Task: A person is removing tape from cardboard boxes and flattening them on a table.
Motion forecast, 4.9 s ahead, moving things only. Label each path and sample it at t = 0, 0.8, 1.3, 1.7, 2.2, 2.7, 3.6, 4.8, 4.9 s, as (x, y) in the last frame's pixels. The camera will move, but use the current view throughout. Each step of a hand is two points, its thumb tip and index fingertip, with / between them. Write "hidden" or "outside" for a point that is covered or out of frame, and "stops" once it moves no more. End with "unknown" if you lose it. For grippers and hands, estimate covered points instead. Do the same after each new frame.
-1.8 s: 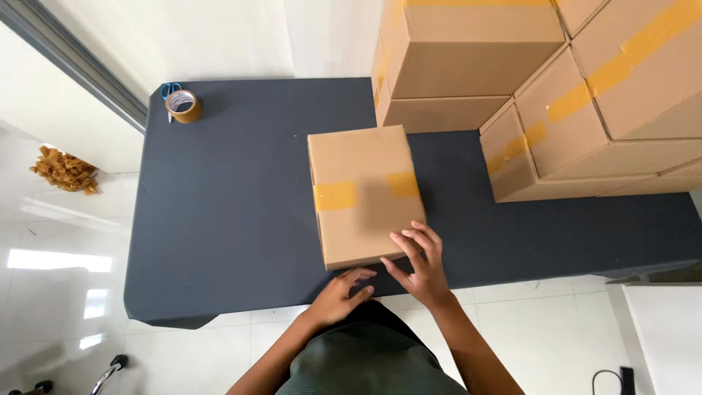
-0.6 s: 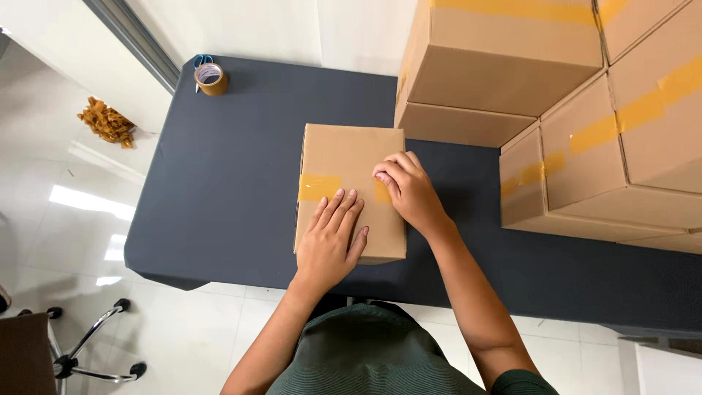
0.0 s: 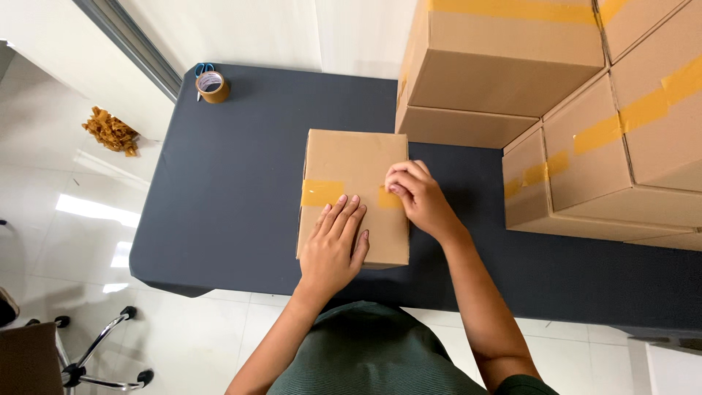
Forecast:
brown cardboard box: (354, 199) (355, 198) (347, 202) (308, 194) (311, 202) (373, 226) (372, 227) (378, 230) (378, 232)
strip of yellow-brown packing tape: (389, 197) (393, 199) (415, 204) (352, 189) (336, 210) (371, 223) (371, 223) (425, 234) (414, 234)
left hand: (367, 232)/(364, 208) (365, 233)/(362, 208) (351, 235)/(341, 204) (297, 207)/(260, 182) (239, 194)/(236, 182) (292, 225)/(300, 214) (311, 241)/(308, 202) (329, 244)/(314, 208) (330, 244)/(314, 208)
right hand: (389, 183)/(386, 189) (391, 187)/(392, 192) (423, 203)/(420, 197) (361, 195)/(370, 193) (270, 194)/(276, 188) (297, 217)/(299, 213) (369, 223)/(379, 206) (455, 214)/(464, 204) (413, 229)/(429, 213)

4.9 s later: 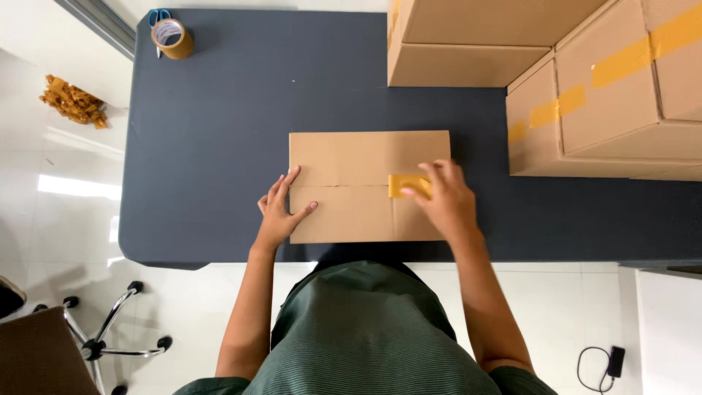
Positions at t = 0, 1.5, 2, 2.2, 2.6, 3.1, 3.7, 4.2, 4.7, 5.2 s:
brown cardboard box: (371, 187) (372, 189) (388, 174) (393, 169) (381, 171) (371, 170) (369, 169) (379, 169) (382, 172) (384, 172)
strip of yellow-brown packing tape: (410, 187) (456, 179) (423, 171) (380, 163) (349, 163) (388, 159) (409, 153) (452, 149) (462, 167) (418, 156)
left hand: (320, 205)/(299, 167) (318, 204)/(296, 166) (303, 190)/(297, 169) (310, 189)/(311, 173) (319, 195)/(308, 150) (340, 200)/(307, 139) stops
right hand: (409, 182)/(425, 162) (436, 177)/(458, 168) (409, 162)/(427, 145) (365, 155)/(378, 138) (327, 157)/(339, 144) (377, 144)/(398, 130) (402, 132)/(421, 121) (479, 125)/(490, 116) (522, 138)/(485, 122) (404, 171)/(423, 148)

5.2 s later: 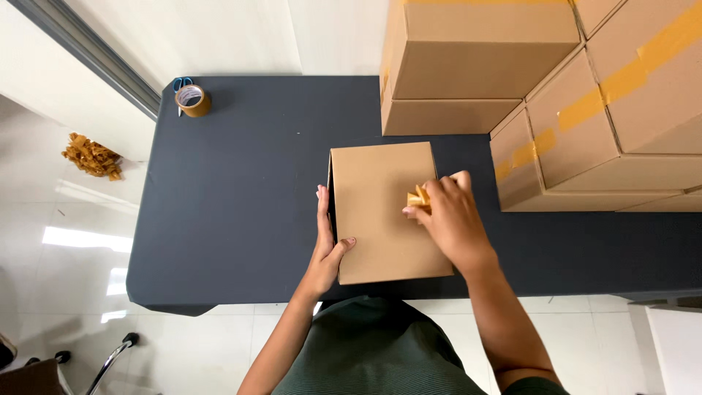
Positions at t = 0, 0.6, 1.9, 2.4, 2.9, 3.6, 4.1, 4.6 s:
brown cardboard box: (389, 213) (385, 211) (374, 229) (373, 224) stops
strip of yellow-brown packing tape: (419, 199) (459, 205) (344, 226) (346, 223) (400, 203) (385, 220) (402, 219) (474, 226)
left hand: (353, 239)/(324, 187) (350, 238)/(326, 183) (292, 233)/(294, 223) (313, 253)/(288, 211) (307, 246)/(287, 212) stops
right hand: (407, 212)/(423, 192) (457, 202)/(457, 185) (293, 235)/(289, 225) (298, 219)/(295, 214) (414, 186)/(411, 174) (373, 232)/(382, 204) (404, 218)/(405, 210) (504, 193)/(489, 195)

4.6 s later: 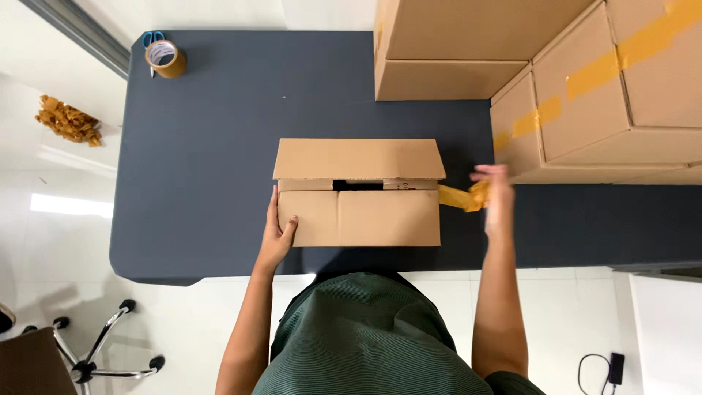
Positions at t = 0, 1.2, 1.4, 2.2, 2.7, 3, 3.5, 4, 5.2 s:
brown cardboard box: (359, 193) (368, 182) (351, 179) (353, 175) (353, 175) (353, 175) (353, 175) (353, 175) (364, 168)
strip of yellow-brown packing tape: (466, 197) (366, 192) (355, 190) (344, 217) (332, 229) (339, 262) (280, 254) (225, 239) (207, 234)
left hand: (292, 217)/(274, 186) (297, 210)/(296, 199) (279, 209)/(283, 184) (351, 269)/(311, 190) (319, 267)/(321, 213) (332, 285)/(338, 265) (230, 253)/(195, 213) (181, 281)/(159, 234) (211, 228)/(198, 213)
right hand: (500, 164)/(484, 165) (334, 183)/(339, 178) (323, 177)/(330, 171) (383, 206)/(347, 202) (325, 248)/(321, 210) (310, 276)/(313, 243) (257, 269)/(256, 244) (185, 258)/(179, 231) (349, 245)/(359, 245)

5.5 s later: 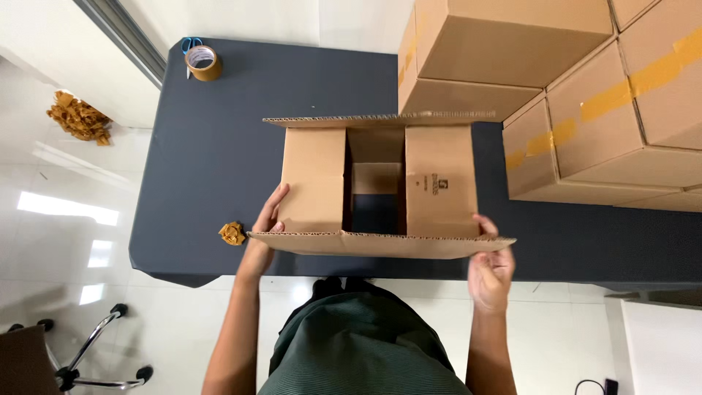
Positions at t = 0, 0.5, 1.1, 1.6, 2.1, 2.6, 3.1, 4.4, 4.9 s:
brown cardboard box: (380, 189) (385, 211) (383, 212) (380, 210) (379, 212) (381, 213) (383, 210) (384, 202) (389, 200)
left hand: (286, 221)/(286, 187) (335, 251)/(323, 200) (358, 232)/(362, 216) (354, 238)/(344, 223) (308, 233)/(311, 223) (306, 238)/(308, 228) (280, 228)/(283, 205) (301, 166)/(296, 140) (320, 186)/(308, 156)
right hand: (486, 250)/(483, 239) (500, 239)/(472, 261) (452, 244)/(441, 227) (444, 262)/(437, 233) (437, 247)/(426, 222) (448, 227)/(459, 237) (490, 229)/(478, 222) (498, 172)/(489, 160) (475, 185)/(483, 162)

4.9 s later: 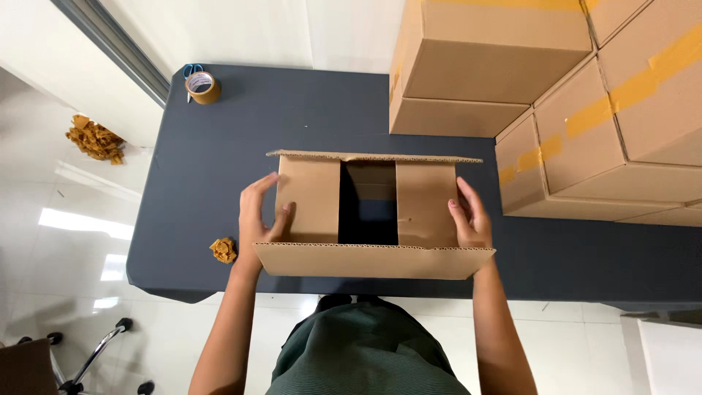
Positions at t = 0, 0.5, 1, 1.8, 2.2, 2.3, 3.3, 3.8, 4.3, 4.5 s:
brown cardboard box: (371, 215) (372, 215) (374, 206) (349, 226) (326, 222) (316, 216) (225, 176) (249, 168) (255, 171) (256, 170)
strip of yellow-brown packing tape: (224, 250) (224, 250) (224, 250) (224, 250) (224, 250) (224, 250) hidden hidden (217, 289) hidden
left hand: (291, 202)/(279, 174) (337, 237)/(344, 230) (269, 236)/(282, 225) (289, 263)/(285, 238) (268, 272)/(277, 265) (259, 274)/(269, 264) (185, 267)/(172, 253) (227, 251)/(213, 242) (224, 287)/(216, 286) (216, 275)/(224, 281)
right hand: (448, 200)/(456, 176) (400, 240)/(390, 237) (470, 233)/(455, 230) (429, 177)/(435, 165) (381, 184)/(363, 184) (374, 172)/(354, 176) (274, 124)/(260, 130) (296, 122)/(276, 127) (323, 137)/(291, 143) (326, 142)/(298, 146)

